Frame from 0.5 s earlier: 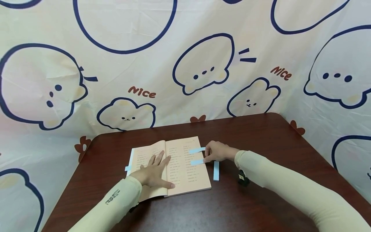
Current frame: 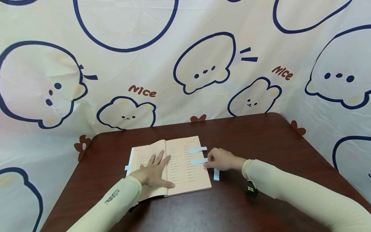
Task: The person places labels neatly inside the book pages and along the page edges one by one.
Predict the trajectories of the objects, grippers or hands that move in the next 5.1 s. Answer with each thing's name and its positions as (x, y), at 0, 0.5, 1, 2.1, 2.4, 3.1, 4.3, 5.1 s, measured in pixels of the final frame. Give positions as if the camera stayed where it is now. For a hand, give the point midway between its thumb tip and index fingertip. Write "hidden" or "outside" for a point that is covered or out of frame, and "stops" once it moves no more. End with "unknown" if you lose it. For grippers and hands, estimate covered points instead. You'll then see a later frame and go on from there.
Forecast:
paperback book with blue cover: (168, 168) (168, 168) (168, 168) (167, 167) (167, 166) (167, 166) (176, 164) (185, 164)
right hand: (204, 167) (205, 174) stops

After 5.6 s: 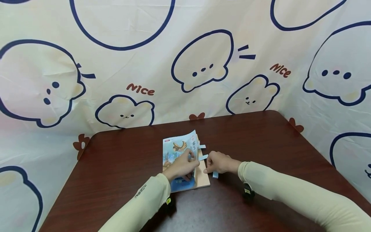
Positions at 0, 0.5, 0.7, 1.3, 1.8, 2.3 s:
left hand: (193, 161) (197, 156) (195, 160) (185, 169) stops
right hand: (203, 172) (206, 170) (206, 170) (207, 169) (207, 168) (208, 165)

